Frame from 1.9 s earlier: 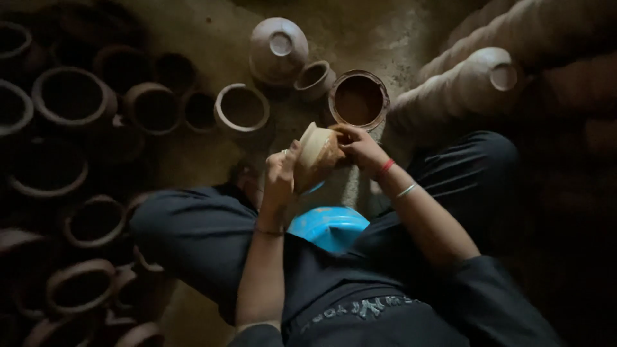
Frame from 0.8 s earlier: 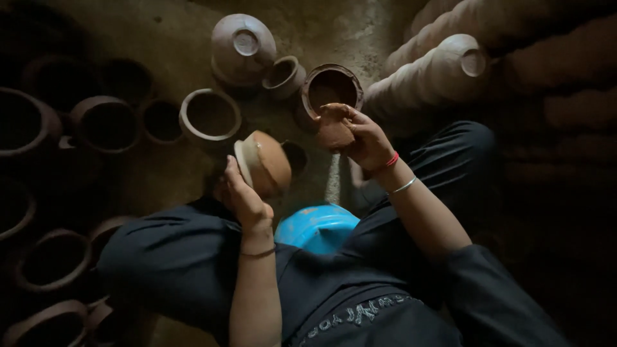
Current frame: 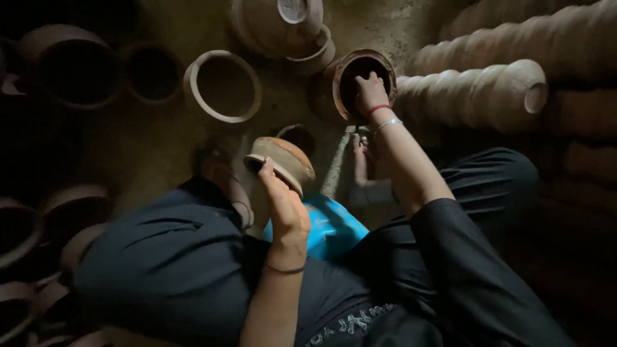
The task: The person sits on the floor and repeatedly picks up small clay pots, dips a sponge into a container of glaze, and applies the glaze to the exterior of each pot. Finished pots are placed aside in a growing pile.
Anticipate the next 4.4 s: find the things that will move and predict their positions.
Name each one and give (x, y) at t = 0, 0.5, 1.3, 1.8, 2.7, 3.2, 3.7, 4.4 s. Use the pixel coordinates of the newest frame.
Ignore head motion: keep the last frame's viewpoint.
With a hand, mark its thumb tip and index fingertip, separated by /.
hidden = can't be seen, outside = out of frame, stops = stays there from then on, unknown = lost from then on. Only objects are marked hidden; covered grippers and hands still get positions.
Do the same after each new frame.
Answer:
small clay pot: (281, 166) (281, 164) (282, 169) (281, 171) (282, 168) (295, 161) (292, 144) (317, 157)
glaze-soaked brown sponge: (362, 87) (363, 88) (370, 92) (372, 96) (370, 96) (340, 138) (331, 143) (359, 174)
left hand: (263, 165)/(273, 151) (266, 162)/(275, 149) (285, 161)/(287, 150) (281, 162)/(284, 149) (272, 156)/(275, 146) (264, 155)/(289, 134) (306, 165)/(312, 136) (309, 191)/(312, 146)
right hand: (361, 96)/(353, 84) (366, 88)/(358, 73) (375, 86)/(372, 81) (368, 102)/(370, 82) (362, 98)/(368, 74) (336, 163)/(342, 126) (331, 159)/(320, 145) (345, 180)/(344, 176)

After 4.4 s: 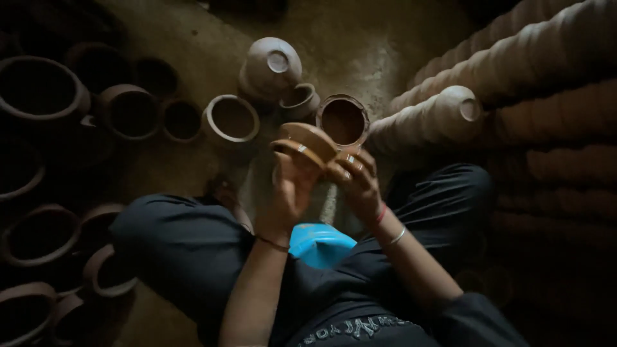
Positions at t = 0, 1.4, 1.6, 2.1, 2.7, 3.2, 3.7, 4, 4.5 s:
small clay pot: (304, 147) (305, 160) (303, 156) (298, 174) (297, 180) stops
glaze-soaked brown sponge: (339, 164) (337, 170) (330, 167) (371, 167) (375, 169) (319, 184) hidden hidden hidden
left hand: (299, 176)/(303, 145) (300, 197)/(308, 152) (285, 182)/(302, 146) (286, 158)/(289, 161) (313, 164)/(304, 162) (254, 122)/(237, 102) (260, 119)/(222, 95) (270, 119)/(231, 96) (268, 121)/(231, 99)
right hand: (330, 172)/(326, 163) (332, 182)/(328, 172) (332, 178)/(322, 166) (369, 174)/(370, 152) (373, 172)/(379, 152) (328, 192)/(316, 177) (323, 176)/(313, 164) (315, 215)/(305, 208) (322, 208)/(313, 200)

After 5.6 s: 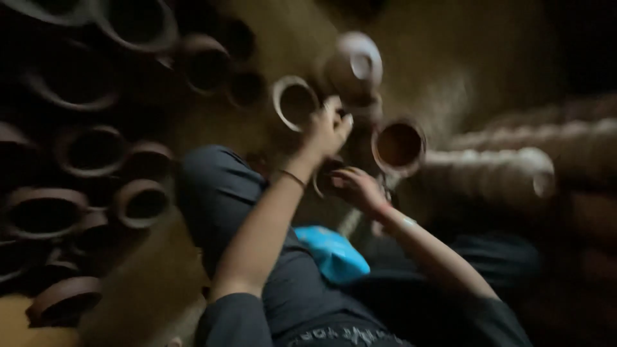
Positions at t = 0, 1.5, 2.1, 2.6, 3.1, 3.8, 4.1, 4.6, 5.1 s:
small clay pot: (331, 179) (365, 156) (65, 188) (137, 258) (107, 265) (123, 251) stops
glaze-soaked brown sponge: (339, 180) (478, 111) (438, 130) (431, 139) (424, 145) (416, 148) (406, 141) (395, 129) (391, 130)
left hand: (349, 118)/(338, 99) (361, 122)/(369, 129) (4, 231)/(37, 172) (93, 276)/(117, 261) (71, 295)/(93, 268) (309, 104)/(298, 63) (310, 141)/(307, 132) (347, 140)/(343, 131) (350, 121)/(343, 98)
right hand: (343, 185)/(334, 173) (485, 112)/(504, 86) (443, 133)/(450, 109) (434, 141)/(433, 136) (429, 138)/(427, 126) (428, 146)/(421, 125) (406, 137)/(413, 124) (381, 138)/(386, 126) (392, 133)/(388, 120)

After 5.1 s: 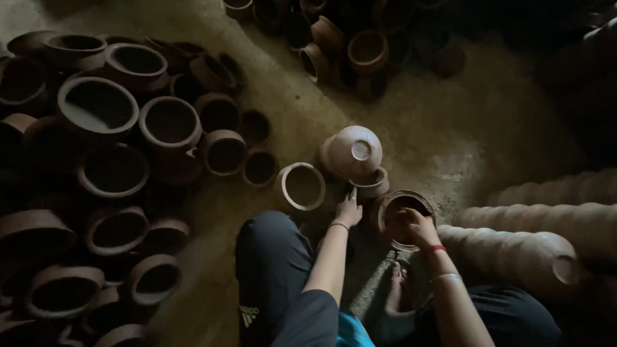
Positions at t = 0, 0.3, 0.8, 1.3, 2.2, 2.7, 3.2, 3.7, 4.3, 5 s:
small clay pot: (369, 181) (369, 181) (368, 184) (350, 194) (347, 238) (347, 236) (360, 219) (364, 222) (351, 235) (360, 250)
glaze-soaked brown sponge: (404, 218) (407, 222) (408, 216) (408, 213) (408, 209) (410, 213) (380, 236) (395, 237) (391, 260) (389, 250)
left hand: (362, 206)/(354, 185) (363, 198)/(354, 177) (363, 193)/(361, 185) (362, 191)/(359, 188) (342, 232)/(341, 227) (342, 224)/(341, 225) (339, 210)/(346, 210) (346, 221)/(350, 214) (335, 228)/(344, 220) (342, 239)/(352, 251)
right hand: (406, 221)/(400, 208) (410, 221)/(404, 213) (401, 219)/(408, 210) (406, 216)/(408, 209) (398, 209)/(402, 197) (402, 208)/(409, 202) (392, 232)/(388, 215) (393, 251)/(389, 231) (391, 274)/(381, 263) (382, 253)/(380, 234)

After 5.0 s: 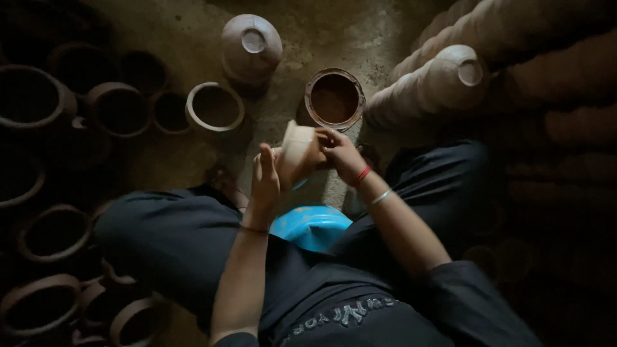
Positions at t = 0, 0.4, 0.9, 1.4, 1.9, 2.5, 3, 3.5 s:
small clay pot: (300, 154) (278, 165) (273, 154) (303, 153) (294, 146) (278, 128) (276, 128) (286, 121)
glaze-soaked brown sponge: (325, 143) (291, 167) (290, 169) (332, 131) (306, 117) (310, 135) (312, 134) (324, 135)
left hand: (261, 150)/(288, 158) (248, 142)/(262, 149) (252, 141)/(267, 155) (284, 156)/(283, 176) (275, 152)/(290, 145) (241, 155)/(283, 133) (250, 146)/(277, 123) (258, 144)/(283, 113)
right hand: (319, 149)/(311, 131) (303, 160)/(290, 151) (305, 180)/(284, 176) (325, 141)/(323, 122) (301, 142)/(293, 120) (315, 151)/(299, 141) (316, 153)/(299, 143) (322, 147)/(312, 134)

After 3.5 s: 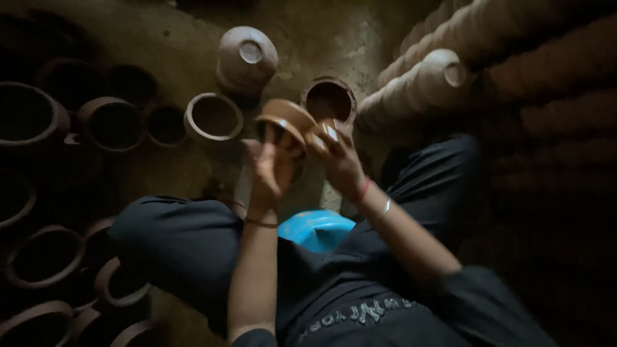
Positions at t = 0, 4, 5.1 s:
small clay pot: (284, 125) (289, 172) (286, 162)
glaze-soaked brown sponge: (319, 140) (284, 170) (378, 86)
left hand: (255, 148)/(279, 117) (229, 91)/(218, 98) (318, 175)/(304, 170)
right hand: (317, 151)/(308, 139) (291, 181)/(276, 170) (386, 90)/(378, 70)

